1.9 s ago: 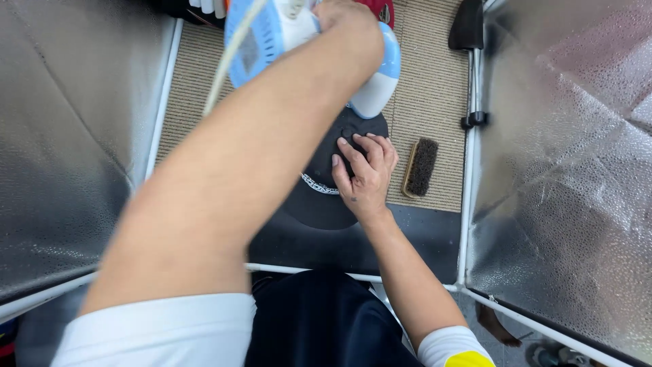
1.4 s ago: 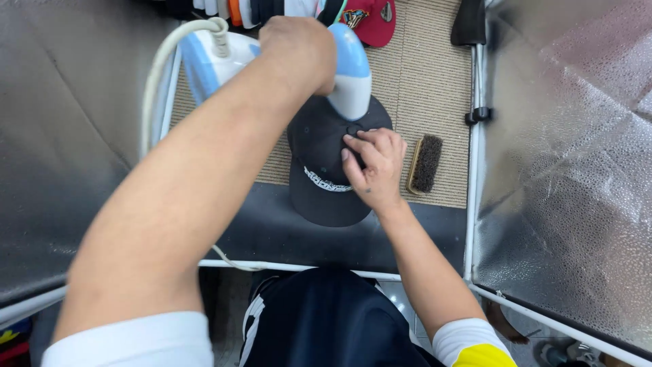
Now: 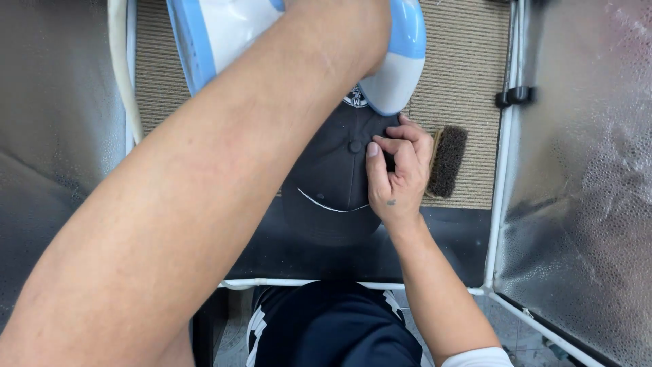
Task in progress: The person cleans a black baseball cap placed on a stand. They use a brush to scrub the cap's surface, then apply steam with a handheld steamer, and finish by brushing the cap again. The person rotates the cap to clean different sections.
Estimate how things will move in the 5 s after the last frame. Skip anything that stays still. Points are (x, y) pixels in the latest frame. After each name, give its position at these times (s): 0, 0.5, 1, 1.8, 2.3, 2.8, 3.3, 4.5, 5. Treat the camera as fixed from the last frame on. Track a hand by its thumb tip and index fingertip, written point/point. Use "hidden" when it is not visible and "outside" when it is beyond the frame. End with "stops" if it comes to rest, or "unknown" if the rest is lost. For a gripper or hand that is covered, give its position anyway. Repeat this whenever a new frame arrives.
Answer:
blue and white handheld steamer: hidden (251, 44) (213, 108) (225, 181) (218, 176) (218, 130) (217, 159) (171, 87) (273, 34)
black baseball cap: (341, 163) (336, 158) (333, 155) (329, 158) (329, 160) (328, 161) (328, 161) (330, 165) (330, 174)
right hand: (375, 143)/(377, 141) (375, 146)/(378, 141) (363, 121)/(374, 101) (358, 120)/(361, 89) (359, 119)/(361, 89) (358, 120)/(362, 89) (359, 121)/(361, 87) (377, 109)/(376, 82) (405, 105)/(401, 65)

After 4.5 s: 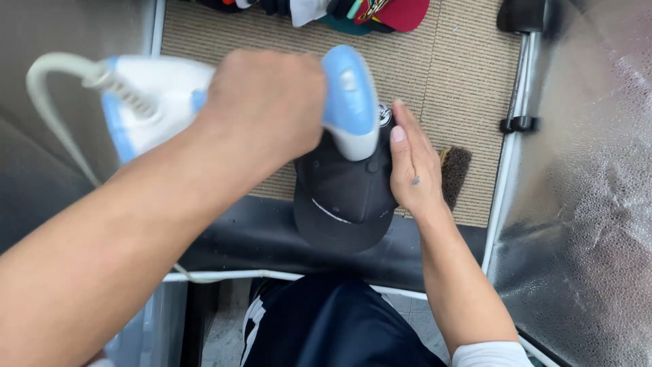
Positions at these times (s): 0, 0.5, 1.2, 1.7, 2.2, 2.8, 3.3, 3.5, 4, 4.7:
blue and white handheld steamer: (209, 97) (306, 52) (330, 41) (228, 168) (241, 192) (297, 237) (263, 233) (250, 240) (504, 235) (464, 148)
left hand: (295, 104)/(302, 91) (347, 106)/(365, 87) (306, 85)/(306, 52) (253, 178)/(248, 174) (253, 202)/(235, 176) (306, 252)/(268, 234) (274, 247)/(243, 240) (279, 254)/(250, 219) (494, 326)/(477, 233) (376, 187)/(340, 141)
right hand: (398, 131)/(397, 104) (425, 132)/(422, 92) (404, 132)/(405, 98) (391, 128)/(392, 103) (389, 130)/(393, 105) (392, 132)/(396, 105) (390, 132)/(394, 106) (412, 149)/(416, 127) (465, 241)/(483, 206) (467, 184)/(460, 109)

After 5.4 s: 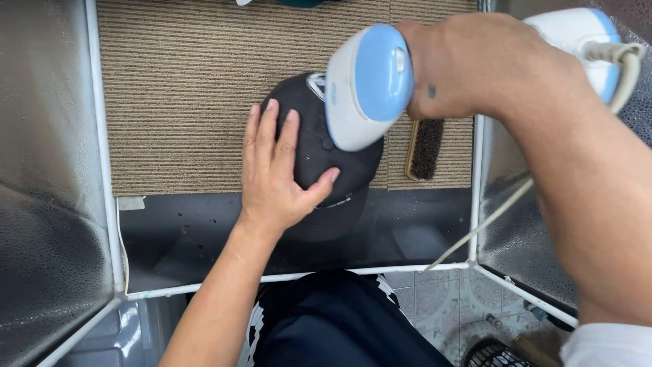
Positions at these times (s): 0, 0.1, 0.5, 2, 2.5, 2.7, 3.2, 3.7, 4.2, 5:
blue and white handheld steamer: (397, 82) (415, 95) (418, 98) (423, 199) (428, 211) (434, 200) (433, 139) (458, 120) (435, 205) (440, 121)
black baseball cap: (321, 151) (320, 152) (322, 153) (328, 150) (328, 151) (328, 151) (327, 157) (329, 157) (330, 151) (309, 168)
left hand: (336, 167)/(294, 115) (339, 168)/(300, 119) (340, 169)/(301, 121) (339, 170)/(301, 123) (339, 171)/(303, 123) (339, 170)/(301, 124) (338, 172)/(303, 126) (336, 172)/(302, 127) (338, 171)/(304, 126) (314, 212)/(274, 169)
right hand: (412, 92)/(403, 53) (428, 117)/(417, 89) (436, 124)/(423, 93) (405, 193)/(407, 191) (408, 207)/(413, 207) (412, 199)/(418, 197) (432, 160)/(452, 126) (428, 127)/(437, 127) (418, 205)/(416, 201) (411, 129)/(414, 130)

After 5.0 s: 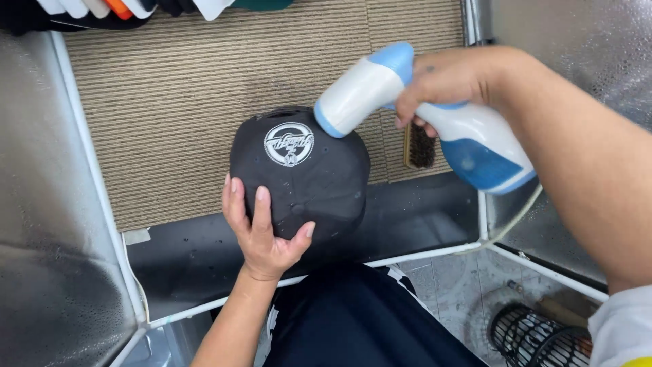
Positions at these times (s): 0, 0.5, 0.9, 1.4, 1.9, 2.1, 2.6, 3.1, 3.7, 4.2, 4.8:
blue and white handheld steamer: (428, 112) (431, 119) (458, 171) (435, 130) (443, 164) (438, 186) (422, 192) (425, 191) (438, 139) (227, 162) (193, 136)
black baseball cap: (301, 181) (303, 184) (305, 183) (313, 164) (311, 165) (313, 164) (315, 159) (314, 162) (308, 167) (323, 183) (315, 161)
left hand: (312, 224)/(265, 190) (311, 234)/(266, 200) (308, 212)/(260, 172) (334, 177)/(286, 137) (330, 174)/(281, 138) (331, 175)/(282, 136) (328, 170)/(285, 132) (326, 173)/(284, 132) (318, 181)/(278, 137) (268, 183)/(250, 143) (205, 155)/(203, 143)
right hand: (399, 124)/(403, 125) (406, 130)/(412, 126) (432, 185)/(435, 181) (388, 171)/(420, 124) (435, 189)/(444, 146) (415, 193)/(422, 180) (392, 210)/(423, 178) (402, 184)/(403, 174) (398, 148)/(404, 109) (291, 295)/(276, 186) (325, 179)/(329, 152)

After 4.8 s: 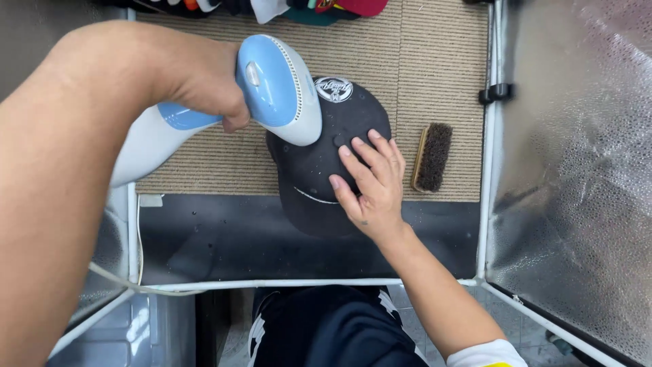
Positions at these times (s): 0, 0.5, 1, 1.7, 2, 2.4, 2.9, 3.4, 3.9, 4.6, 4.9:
blue and white handheld steamer: (229, 102) (286, 55) (283, 49) (204, 96) (185, 87) (83, 118) (88, 129) stops
wooden brush with dark bristles: (432, 157) (432, 157) (432, 157) (432, 157) (432, 157) (432, 157) (432, 157) (432, 157) (452, 103) (367, 46) (354, 54)
left hand: (234, 124)/(235, 113) (308, 99)/(315, 73) (332, 93)/(334, 88) (247, 130)/(248, 104) (215, 93)/(197, 67) (163, 105)/(92, 87) (145, 117)/(99, 118) (291, 211)/(292, 202) (323, 223)/(311, 209) (353, 203)/(362, 191) (355, 206)/(362, 195)
right hand: (334, 175)/(342, 151) (332, 177)/(341, 151) (329, 178)/(338, 151) (333, 176)/(342, 153) (336, 176)/(345, 151) (325, 197)/(340, 158) (374, 175)/(391, 137) (405, 132)/(419, 113) (482, 112)/(498, 106) (367, 65)/(376, 33) (367, 80)/(369, 44)

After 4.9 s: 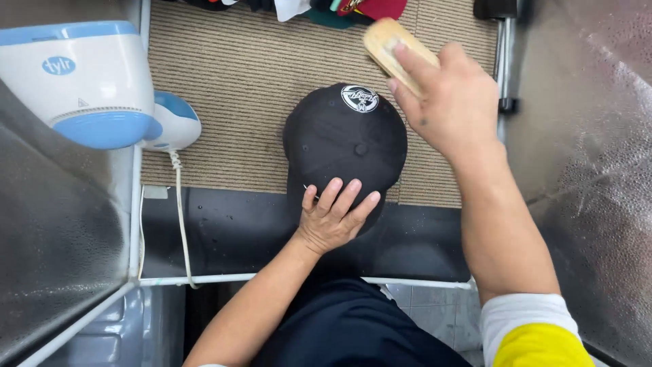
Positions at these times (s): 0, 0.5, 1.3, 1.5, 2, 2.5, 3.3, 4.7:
wooden brush with dark bristles: (402, 59) (327, 145) (352, 116) (400, 94) (363, 105) (345, 137) (363, 87) (294, 158)
left hand: (367, 205)/(377, 195) (366, 208)/(376, 195) (364, 205)/(381, 194) (365, 206)/(382, 195) (366, 207)/(383, 194) (351, 183)/(303, 130) (363, 110)/(362, 85) (311, 170)/(289, 150)
right hand: (393, 83)/(400, 48) (334, 170)/(323, 140) (367, 146)/(366, 122) (400, 99)/(404, 90) (371, 137)/(371, 103) (337, 171)/(371, 133) (337, 194)/(336, 185) (388, 132)/(384, 124)

